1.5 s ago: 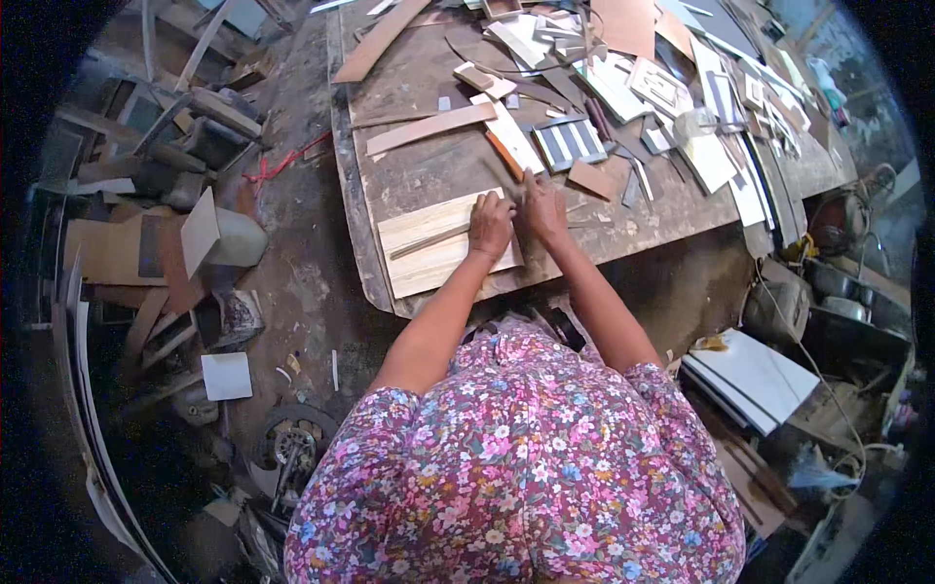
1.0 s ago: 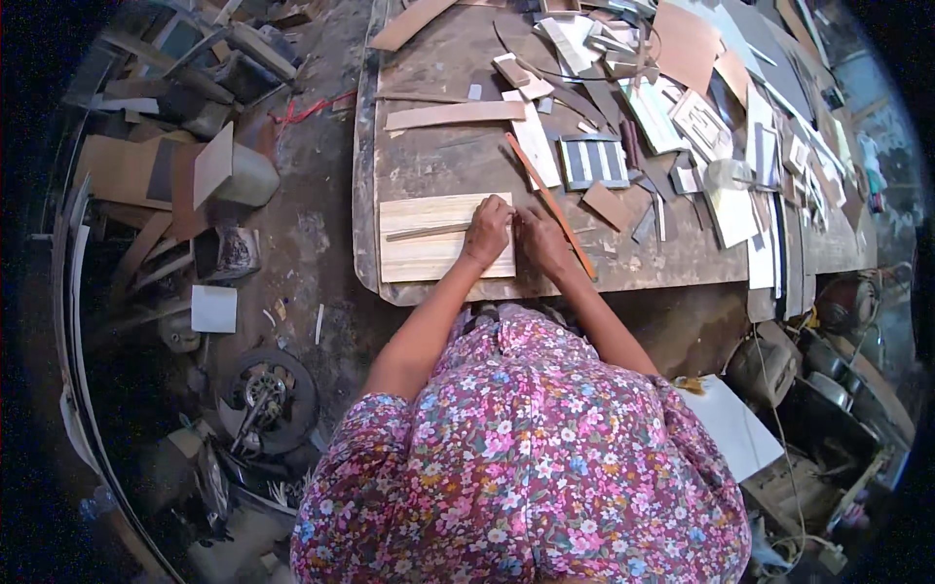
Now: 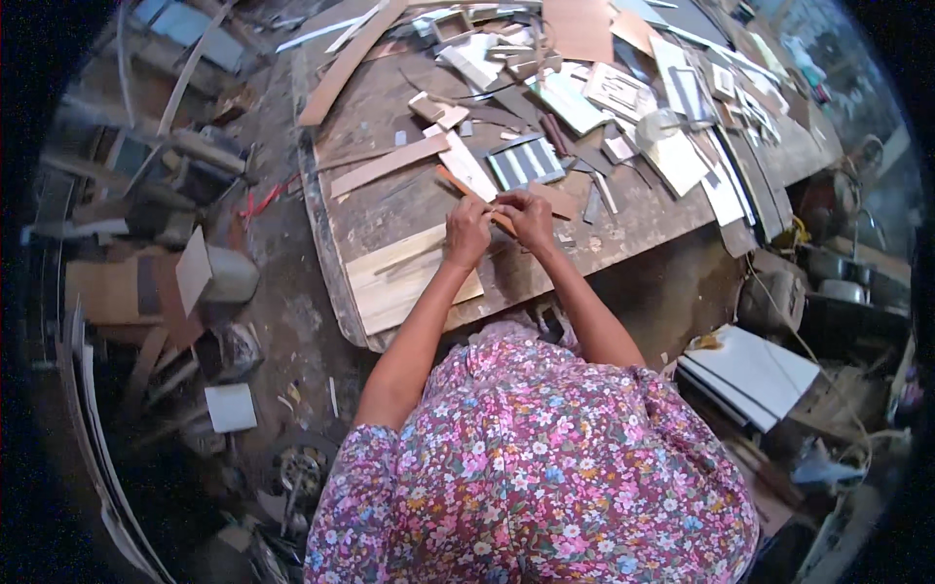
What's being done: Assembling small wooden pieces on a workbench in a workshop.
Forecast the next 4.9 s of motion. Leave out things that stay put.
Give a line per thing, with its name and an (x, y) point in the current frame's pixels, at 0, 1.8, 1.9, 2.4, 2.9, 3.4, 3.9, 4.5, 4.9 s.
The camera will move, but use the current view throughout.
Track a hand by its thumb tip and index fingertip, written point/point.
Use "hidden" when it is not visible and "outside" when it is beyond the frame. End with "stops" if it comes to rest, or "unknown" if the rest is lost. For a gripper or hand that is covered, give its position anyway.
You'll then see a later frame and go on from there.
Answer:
thin wooden stick: (435, 247) hidden (520, 179) (517, 176) (518, 182) (515, 177) (516, 178) (508, 175) (512, 185)
dark brown sanding stick: (554, 134) (543, 133) (553, 124) (562, 112) (553, 114) stops
left hand: (489, 214)/(487, 211) (545, 142)/(546, 140) (543, 138)/(545, 134) (536, 124)/(535, 122) (535, 134)/(534, 132) (534, 129)/(533, 127) (536, 128)/(538, 125) (530, 128)/(530, 128) (531, 132)/(532, 135)
right hand: (499, 206)/(500, 198) (542, 134)/(544, 127) (548, 119)/(543, 122) (565, 119)/(555, 97) (557, 124)/(546, 103) (560, 118)/(545, 104) (557, 120)/(543, 107) (565, 132)/(547, 102) (567, 136)/(546, 108)

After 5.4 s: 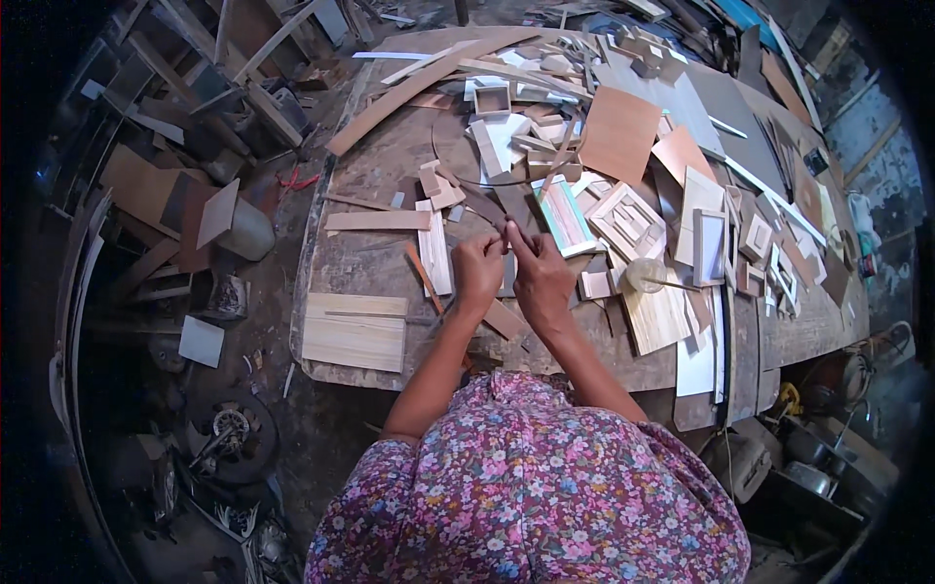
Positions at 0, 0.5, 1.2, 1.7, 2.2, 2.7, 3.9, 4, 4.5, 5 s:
right hand: (526, 259)/(514, 227) (526, 255)/(513, 221) (531, 262)/(520, 223) (533, 253)/(532, 214) (522, 239)/(520, 213) (521, 244)/(519, 218) stops

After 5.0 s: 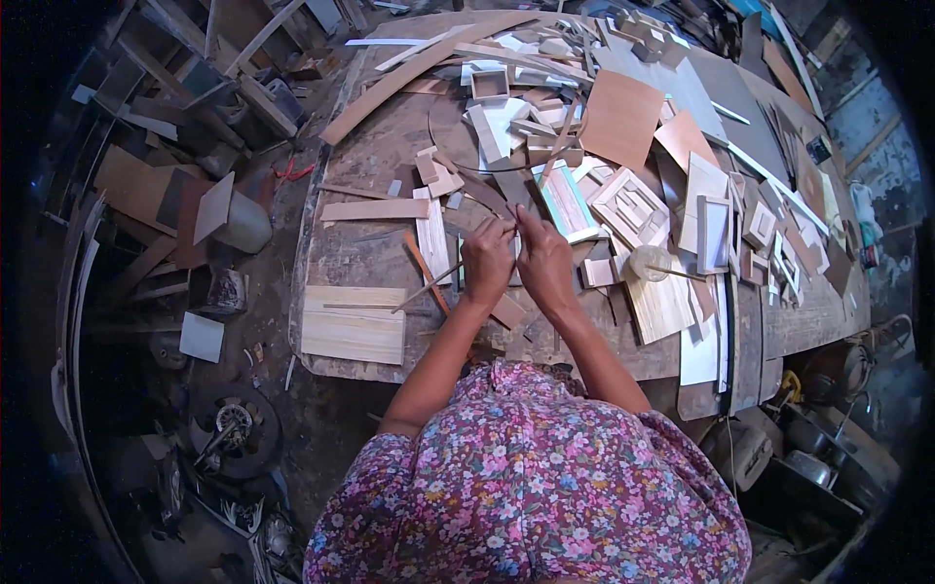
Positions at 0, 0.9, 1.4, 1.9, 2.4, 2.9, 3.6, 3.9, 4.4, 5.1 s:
thin wooden stick: (456, 266) (457, 266) (455, 258) (456, 257) (457, 259) (456, 254) (455, 251) (455, 248) stops
right hand: (522, 238)/(520, 209) (524, 225)/(517, 206) (523, 224)/(519, 211) (524, 223)/(520, 207) (529, 219)/(523, 206) (527, 224)/(520, 207) (529, 224)/(522, 210) (531, 225)/(523, 214) (536, 219)/(526, 204) (537, 215)/(531, 208)

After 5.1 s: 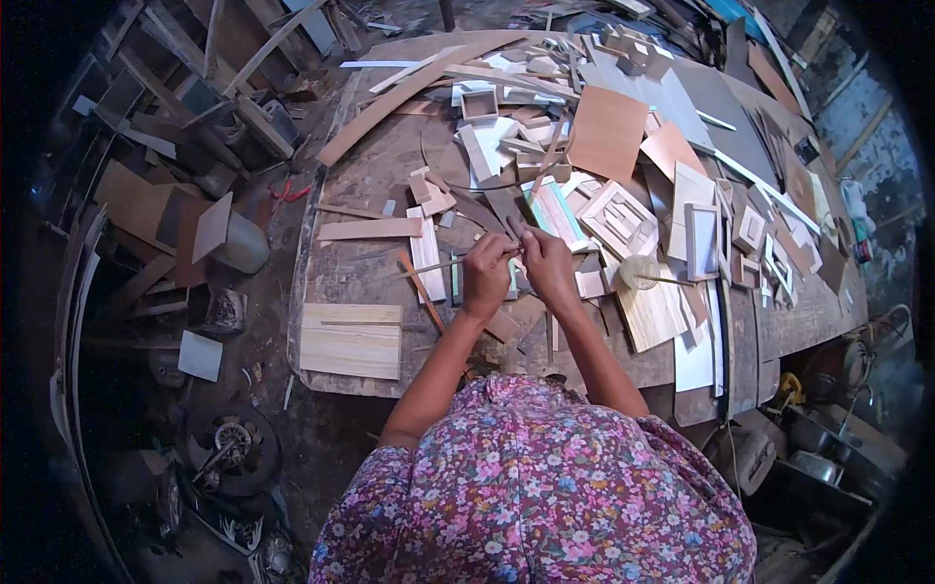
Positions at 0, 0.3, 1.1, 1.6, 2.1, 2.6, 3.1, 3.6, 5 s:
thin wooden stick: (454, 261) (455, 271) (460, 287) (458, 295) (468, 296) (465, 298) (455, 309) (450, 306) (398, 308)
dark brown sanding stick: (519, 235) (517, 235) (515, 230) (511, 239) (514, 231) (512, 231) (502, 256) (492, 248) (441, 243)
left hand: (511, 249)/(512, 244) (509, 248)/(508, 245) (505, 241)/(504, 240) (502, 242)/(501, 244) (504, 242)/(506, 242) (504, 244)/(509, 249) (496, 258)/(501, 263) (491, 260)/(496, 266) (442, 250)/(445, 253)
right hand: (527, 230)/(522, 223) (522, 234)/(514, 237) (522, 232)/(515, 226) (515, 240)/(512, 225) (518, 236)/(513, 215) (518, 244)/(516, 218) (510, 264)/(506, 238) (495, 261)/(496, 236) (443, 245)/(445, 226)

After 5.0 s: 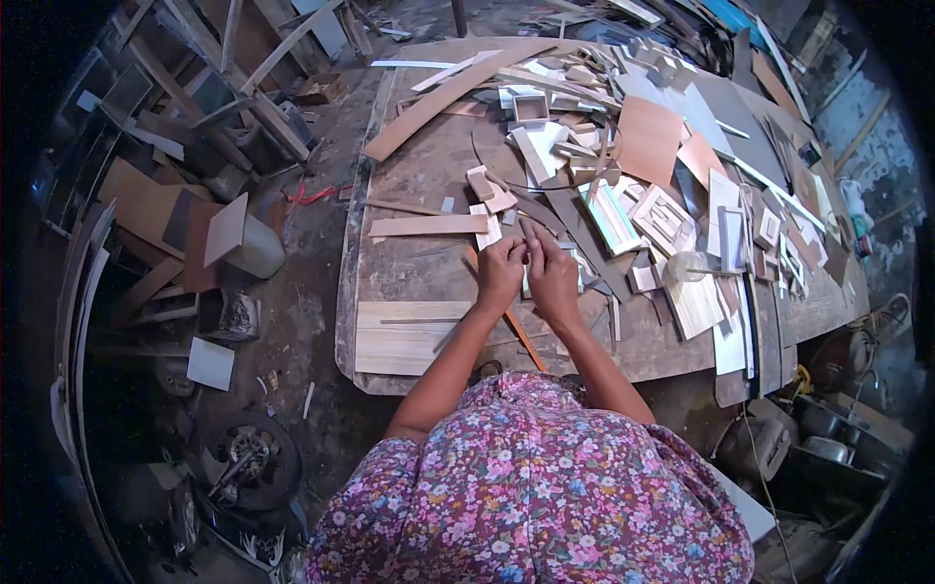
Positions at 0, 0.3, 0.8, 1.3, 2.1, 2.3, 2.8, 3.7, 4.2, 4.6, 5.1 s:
thin wooden stick: (476, 302) (479, 290) (475, 283) (474, 283) (477, 284) (476, 282) stops

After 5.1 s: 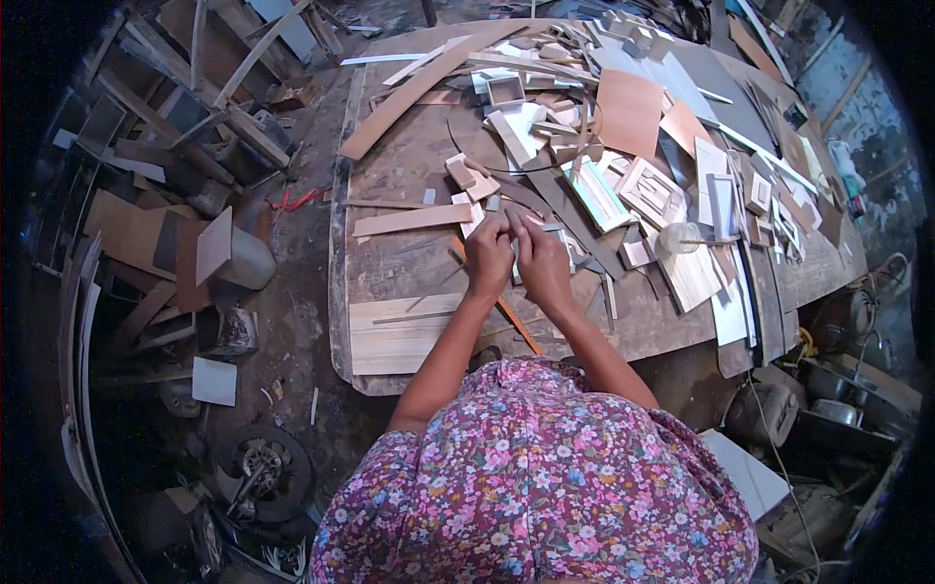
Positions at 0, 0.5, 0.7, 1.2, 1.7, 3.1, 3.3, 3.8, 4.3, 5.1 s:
thin wooden stick: (460, 267) (460, 266) (463, 269) (459, 269) (464, 266) (469, 282) (476, 280) (479, 280) (478, 276) (489, 272)
dark brown sanding stick: (516, 225) (517, 222) (519, 220) (511, 226) (520, 215) (517, 221) (524, 213) (528, 212) (526, 216) (538, 206)
left hand: (508, 229)/(507, 229) (508, 228)/(508, 229) (509, 231)/(509, 231) (506, 229)/(506, 229) (515, 231)/(513, 231) (509, 222)/(511, 223) (516, 224)/(520, 225) (521, 221)/(523, 224) (520, 221)/(522, 224) (531, 221)/(534, 225)
right hand: (521, 225)/(515, 211) (519, 226)/(515, 206) (521, 224)/(516, 204) (518, 229)/(516, 212) (523, 220)/(520, 205) (525, 219)/(522, 207) (529, 214)/(526, 205) (535, 213)/(526, 215) (536, 212)/(524, 231) (546, 210)/(530, 217)

